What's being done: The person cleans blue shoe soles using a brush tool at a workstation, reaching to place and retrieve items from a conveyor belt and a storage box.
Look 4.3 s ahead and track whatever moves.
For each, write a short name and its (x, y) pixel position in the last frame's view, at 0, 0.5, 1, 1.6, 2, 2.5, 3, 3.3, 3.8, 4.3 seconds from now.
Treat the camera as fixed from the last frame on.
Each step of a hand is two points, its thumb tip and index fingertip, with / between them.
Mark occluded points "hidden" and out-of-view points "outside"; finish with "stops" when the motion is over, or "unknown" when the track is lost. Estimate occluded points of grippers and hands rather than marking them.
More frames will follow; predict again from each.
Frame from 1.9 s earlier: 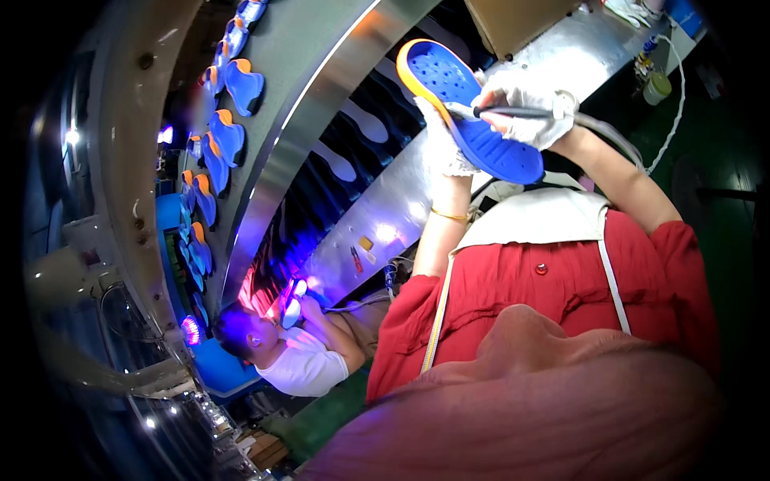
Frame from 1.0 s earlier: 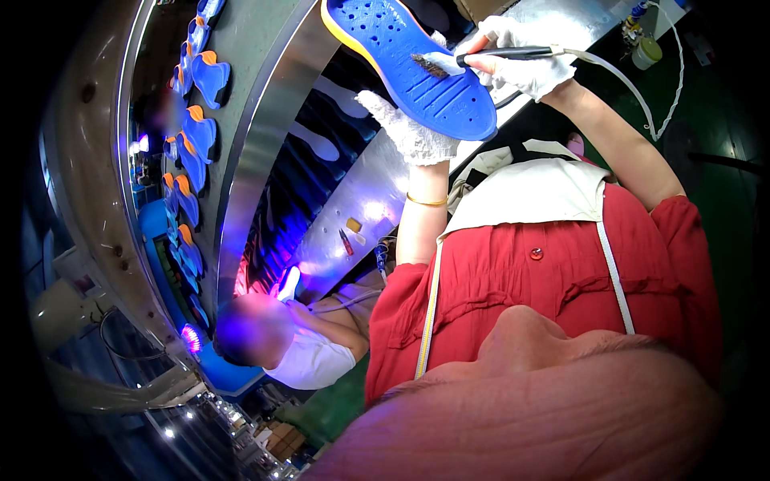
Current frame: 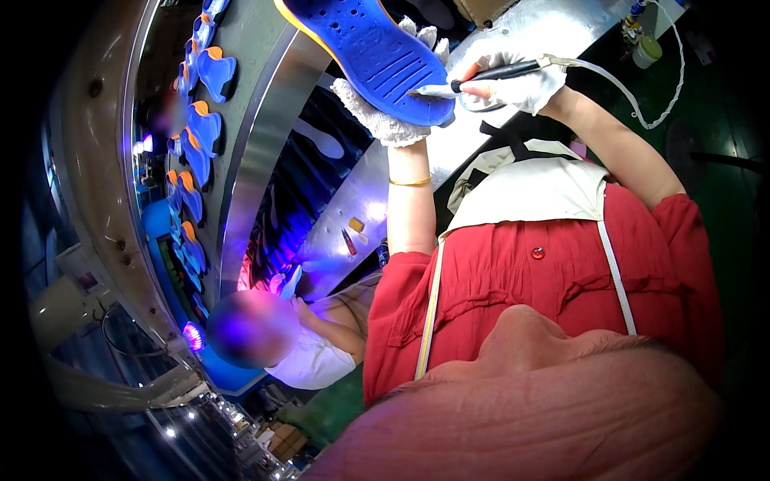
black-handled brush with hose: (484, 77) (485, 93) (486, 71) (513, 59) (503, 102) (505, 75) (520, 69) (467, 9) (487, 26) (541, 19)
blue and orange shoe sole: (371, 53) (393, 48) (454, 54) (466, 65) (440, 43) (441, 51) (438, 53) (445, 62) (439, 53) outside
left hand: (333, 88)/(382, 27) (334, 63)/(389, 27) (416, 33)/(437, 40) (431, 35)/(453, 49) (392, 57)/(438, 36) (396, 66)/(438, 47) (390, 66)/(433, 40) (394, 77)/(444, 48) (397, 78)/(436, 53) outside
right hand: (464, 100)/(461, 93) (472, 114)/(464, 100) (480, 104)/(469, 97) (514, 84)/(505, 77) (476, 120)/(482, 112) (480, 92)/(479, 85) (512, 78)/(505, 76) (458, 23)/(457, 16) (499, 40)/(491, 31) (539, 29)/(536, 14)

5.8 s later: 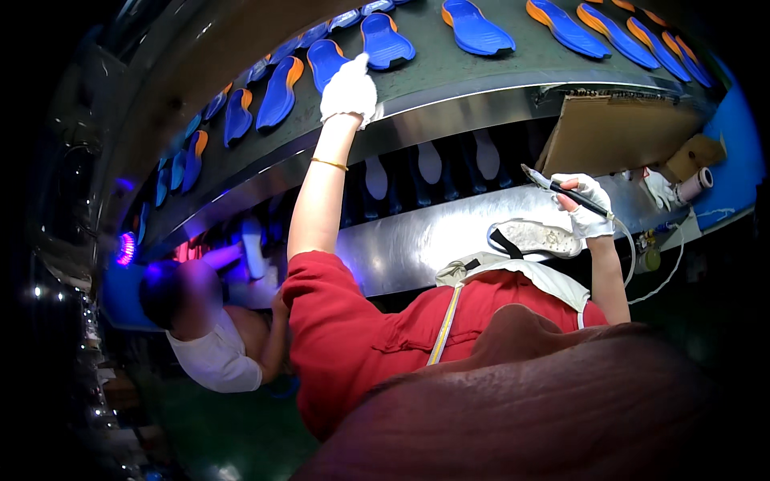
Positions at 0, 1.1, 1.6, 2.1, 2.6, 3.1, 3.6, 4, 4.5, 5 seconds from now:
black-handled brush with hose: (568, 194) (575, 223) (565, 192) (549, 215) (560, 242) (537, 256) (547, 235) (546, 232) (542, 228) (537, 230)
blue and orange shoe sole: (327, 65) (467, 235) (518, 231) (518, 223) (519, 233) (500, 201) (480, 172) (492, 169) (511, 194) (510, 196)
left hand: (368, 73)/(366, 54) (390, 119)/(414, 155) (463, 175)/(509, 176) (465, 172)/(504, 170) (474, 183)/(513, 187) (449, 191)/(514, 180) (437, 178)/(496, 150) (424, 168)/(517, 153) (489, 153)/(512, 161) (504, 148)/(516, 167)
right hand: (557, 197)/(561, 186) (564, 222)/(568, 216) (550, 189)/(551, 182) (536, 215)/(544, 201) (544, 246)/(546, 238) (521, 257)/(525, 246) (531, 240)/(531, 233) (536, 237)/(533, 233) (524, 243)/(526, 234) (521, 242)/(523, 232)

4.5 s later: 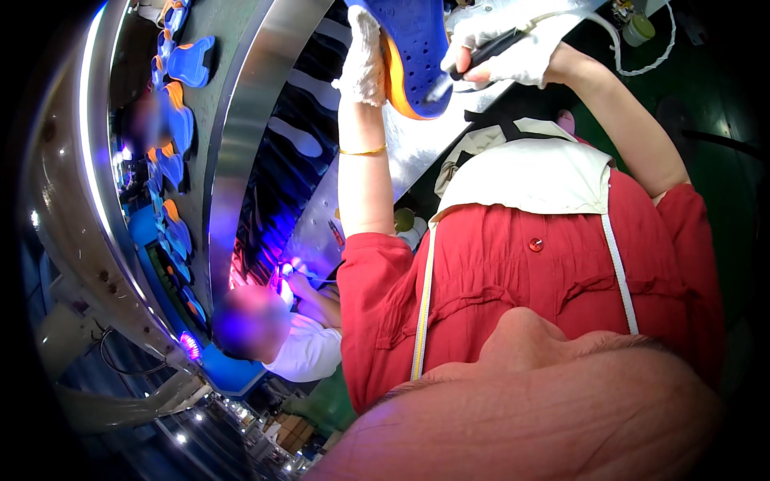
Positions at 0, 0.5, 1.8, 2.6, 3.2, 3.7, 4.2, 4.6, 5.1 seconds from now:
black-handled brush with hose: (479, 55) (478, 59) (501, 25) (491, 86) (484, 79) (483, 60) (485, 88) (470, 89) (481, 59)
blue and orange shoe sole: (411, 42) (412, 45) (455, 62) (400, 48) (371, 27) (356, 20) (369, 26) (379, 29) (393, 18)
left hand: (347, 24)/(396, 5) (361, 5)/(406, 7) (382, 49)/(426, 22) (329, 45)/(383, 3) (329, 67)/(381, 4) (317, 70)/(362, 2) (316, 54)/outside (315, 48)/outside (327, 22)/outside
right hand: (467, 86)/(465, 72) (467, 83)/(461, 71) (473, 36)/(469, 17) (473, 99)/(469, 87) (461, 93)/(455, 83) (462, 76)/(458, 68) (473, 109)/(469, 102) (462, 98)/(455, 94) (467, 87)/(460, 76)

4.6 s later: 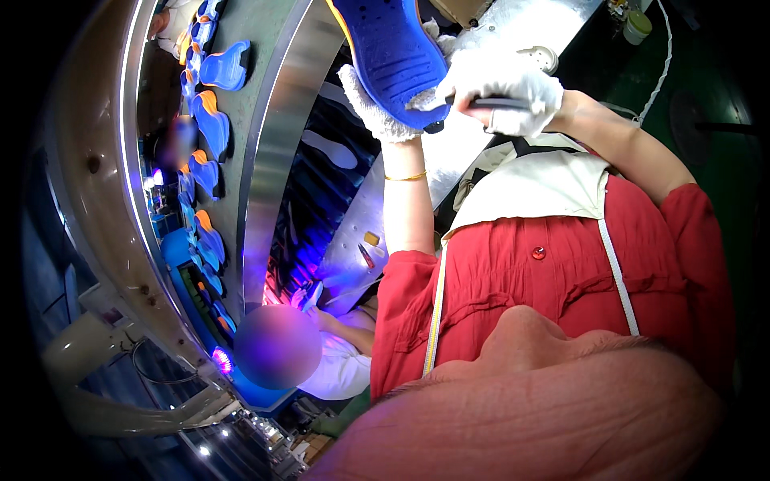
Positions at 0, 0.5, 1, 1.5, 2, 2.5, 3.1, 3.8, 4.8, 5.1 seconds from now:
black-handled brush with hose: (479, 103) (486, 75) (488, 54) (503, 49) (497, 85) (490, 79) (507, 46) (530, 31) (507, 51) (472, 48)
blue and orange shoe sole: (393, 53) (405, 41) (456, 54) (464, 60) (440, 48) (439, 42) (438, 49) outside stops
blue and orange shoe sole: (224, 67) (224, 67) (224, 67) (224, 67) (224, 67) (224, 67) (224, 67) (224, 67) (446, 140) (457, 124)
left hand: (337, 73)/(387, 23) (346, 49)/(387, 22) (423, 25)/(444, 30) (438, 28)/(457, 39) (395, 67)/(433, 44) (390, 65)/(433, 41) (389, 71)/(426, 41) (275, 8)/(252, 0) (339, 126)/(394, 78) (365, 116)/(408, 69)
right hand: (473, 112)/(465, 109) (476, 102)/(469, 92) (489, 84)/(478, 80) (514, 78)/(501, 68) (469, 103)/(472, 95) (473, 102)/(470, 91) (505, 57)/(497, 53) (515, 46)/(511, 34) (487, 63)/(488, 53) (449, 62)/(448, 52)

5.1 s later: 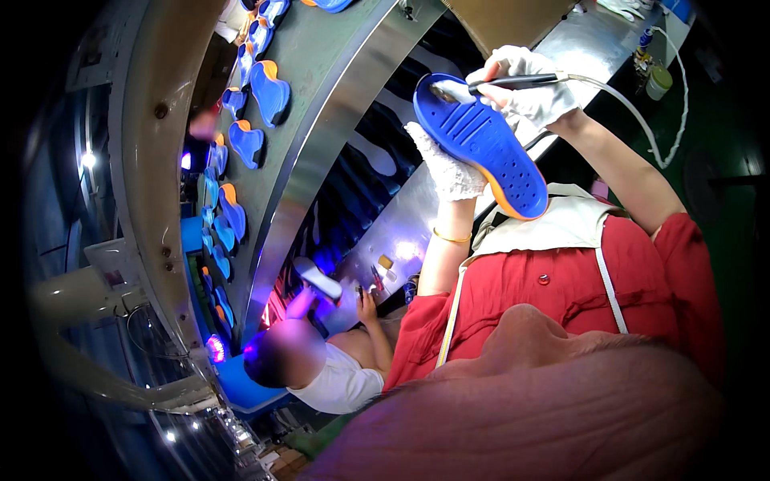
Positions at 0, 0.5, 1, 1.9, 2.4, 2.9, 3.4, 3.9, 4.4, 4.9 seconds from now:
black-handled brush with hose: (503, 83) (501, 131) (528, 136) (497, 148) (505, 145) (493, 151) (490, 154) (496, 117) (500, 100) (491, 169)
blue and orange shoe sole: (481, 144) (483, 144) (475, 151) (387, 140) (399, 124) (453, 127) (445, 135) (380, 125) (475, 150) (455, 146)
left hand: (404, 129)/(448, 94) (405, 123)/(442, 100) (421, 143)/(466, 121) (361, 178)/(396, 106) (360, 170)/(412, 95) (414, 100)/(446, 94) (426, 102)/(449, 102) (342, 135)/(391, 102) (428, 139)/(463, 119) (408, 137)/(439, 109)
right hand: (482, 91)/(483, 84) (492, 137)/(489, 128) (509, 146)/(508, 140) (484, 156)/(483, 152) (493, 163)/(492, 156) (486, 175)/(484, 165) (485, 173)/(482, 167) (486, 139)/(487, 125) (478, 111)/(481, 104) (479, 171)/(475, 160)

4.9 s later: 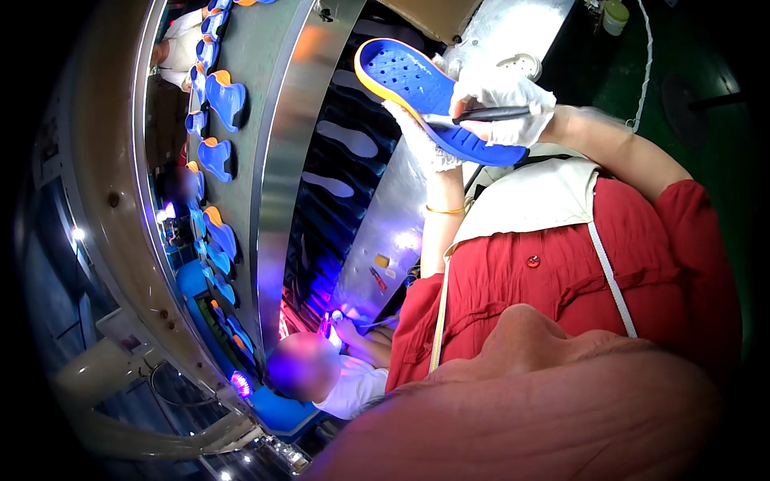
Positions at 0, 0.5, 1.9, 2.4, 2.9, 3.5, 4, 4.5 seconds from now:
black-handled brush with hose: (481, 115) (485, 132) (469, 112) (476, 131) (466, 120) (476, 90) (476, 127) (461, 143)
blue and orange shoe sole: (436, 103) (407, 106) (365, 97) (370, 93) (429, 88) (443, 102) (410, 89) (411, 100)
left hand: (382, 106)/(408, 71) (351, 113)/(385, 67) (331, 129)/(363, 67) (326, 124)/(365, 67) (380, 76)/(412, 74) (411, 73)/(440, 77) (371, 112)/(406, 82) (374, 129)/(410, 97)
right hand: (469, 121)/(462, 109) (474, 146)/(471, 134) (456, 135)/(451, 128) (470, 150)/(467, 141) (474, 142)/(460, 139) (486, 115)/(473, 107) (453, 139)/(456, 132) (445, 159)/(447, 146)

